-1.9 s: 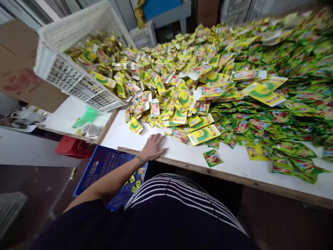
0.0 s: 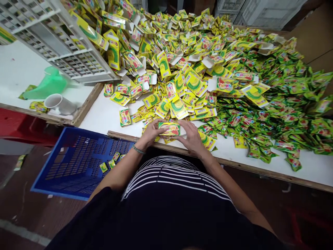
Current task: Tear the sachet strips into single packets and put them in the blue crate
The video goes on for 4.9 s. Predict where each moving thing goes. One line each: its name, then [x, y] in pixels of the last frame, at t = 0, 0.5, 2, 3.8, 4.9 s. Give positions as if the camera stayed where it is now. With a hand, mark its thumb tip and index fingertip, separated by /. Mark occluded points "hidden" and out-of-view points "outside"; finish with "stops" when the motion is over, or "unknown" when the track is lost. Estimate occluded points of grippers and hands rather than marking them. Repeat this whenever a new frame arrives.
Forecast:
yellow watermelon-print carton: [170, 129] [164, 127] [177, 137] [178, 144] [172, 144]
left hand: [171, 128]/[168, 122] [161, 138]/[157, 123] [186, 134]/[181, 131] [183, 139]/[180, 130] [178, 139]/[172, 128]
right hand: [176, 134]/[176, 122] [170, 136]/[174, 135] [203, 124]/[204, 126] [183, 138]/[189, 124] [176, 135]/[176, 134]

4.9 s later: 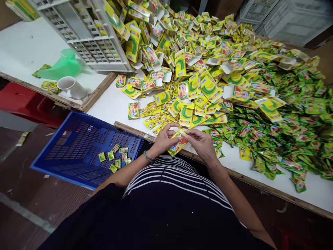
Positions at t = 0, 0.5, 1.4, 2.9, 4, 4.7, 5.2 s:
yellow watermelon-print carton: [177, 144] [179, 144] [175, 143] [174, 143] [174, 142] [173, 145] [170, 145]
left hand: [186, 139]/[180, 128] [185, 137]/[185, 129] [179, 139]/[179, 129] [177, 135]/[178, 129] [175, 135]/[174, 130] [174, 137]/[174, 133] [174, 138]/[173, 133]
right hand: [184, 135]/[184, 134] [190, 137]/[184, 135] [184, 138]/[181, 134] [186, 143]/[186, 133] [185, 137]/[187, 139] [185, 141]/[182, 140] [181, 141]/[178, 143]

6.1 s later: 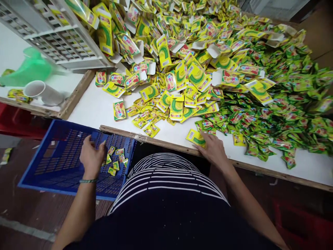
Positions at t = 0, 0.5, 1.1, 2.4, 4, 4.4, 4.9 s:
yellow watermelon-print carton: [196, 138] [177, 128] [165, 146] [151, 148] [160, 147] [151, 149] [151, 162]
green sachet: hidden [211, 135] [177, 134] [157, 137] hidden hidden hidden
left hand: [106, 139]/[95, 133] [177, 136]/[180, 123] [171, 143]/[172, 137] [156, 142]/[157, 134] [161, 138]/[160, 128] [153, 142]/[150, 132] [150, 157]/[151, 140]
right hand: [194, 142]/[198, 131] [199, 137]/[204, 132] [175, 135]/[177, 137] [162, 133]/[173, 132] [168, 140]/[169, 135] [158, 141]/[157, 134] [156, 152]/[155, 148]

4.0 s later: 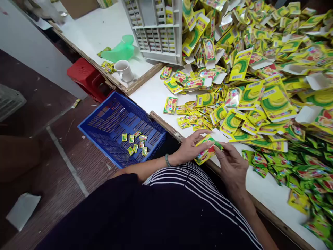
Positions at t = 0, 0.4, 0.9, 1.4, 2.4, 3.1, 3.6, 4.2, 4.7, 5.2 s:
yellow watermelon-print carton: [205, 151] [197, 148] [194, 160] [185, 157] hidden hidden hidden hidden hidden hidden
yellow watermelon-print carton: [219, 115] [219, 115] [219, 115] [219, 115] [219, 115] [219, 115] [223, 102] [204, 129] [210, 126] [205, 117]
small yellow sachet: hidden hidden hidden hidden [270, 179] [235, 150] [237, 149] [226, 124] [233, 118] hidden
left hand: [216, 144]/[213, 134] [206, 144]/[201, 132] [201, 156]/[201, 141] [189, 148]/[187, 133] [174, 139]/[172, 133] [206, 117]/[217, 110] [222, 96]/[217, 99] [204, 129]/[201, 130] [210, 120]/[211, 122] [204, 117]/[206, 115]
right hand: [218, 150]/[219, 145] [208, 146]/[207, 138] [205, 154]/[203, 150] [189, 157]/[190, 141] [280, 175]/[276, 174] [235, 150]/[235, 148] [234, 143]/[236, 142] [226, 122]/[225, 124] [226, 117]/[224, 120] [236, 118]/[235, 117]

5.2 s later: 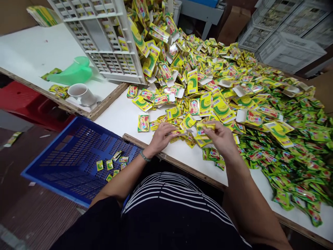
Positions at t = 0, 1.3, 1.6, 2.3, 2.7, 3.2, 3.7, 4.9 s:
yellow watermelon-print carton: [178, 132] [179, 158] [181, 159] [181, 160] [178, 161] [179, 163] [178, 159] [177, 159]
left hand: [177, 134]/[179, 131] [176, 136]/[194, 155] [180, 137]/[194, 158] [177, 137]/[196, 158] [179, 143]/[194, 161] [182, 144]/[194, 164] [179, 154]/[189, 152] [177, 151]/[183, 148]
right hand: [201, 130]/[200, 128] [186, 157]/[182, 139] [192, 150]/[190, 134] [190, 154]/[186, 141] [187, 160]/[183, 143] [194, 152]/[190, 141] [190, 151]/[186, 138] [189, 154]/[183, 149]

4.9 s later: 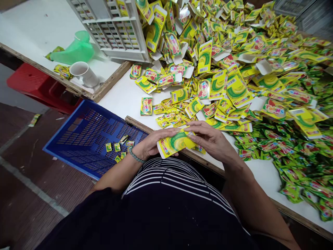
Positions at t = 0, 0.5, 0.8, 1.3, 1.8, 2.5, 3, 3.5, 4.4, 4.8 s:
yellow watermelon-print carton: [177, 142] [177, 132] [179, 132] [178, 135] [181, 135] [180, 134] [175, 141] [194, 133] [192, 139] [191, 140]
small yellow sachet: hidden hidden hidden hidden hidden hidden hidden hidden [211, 126] [211, 134]
left hand: [177, 134]/[184, 131] [179, 127]/[181, 115] [181, 137]/[178, 116] [174, 121]/[184, 123] [178, 119]/[187, 124] [177, 118]/[189, 126] [179, 124]/[189, 130] unknown
right hand: [189, 137]/[183, 132] [187, 131]/[193, 120] [188, 128]/[193, 129] [188, 128]/[194, 134] [190, 127]/[198, 130] [186, 127]/[192, 127] [188, 147]/[183, 132] [192, 143]/[187, 138] [215, 129]/[218, 129] [213, 134]/[216, 137]

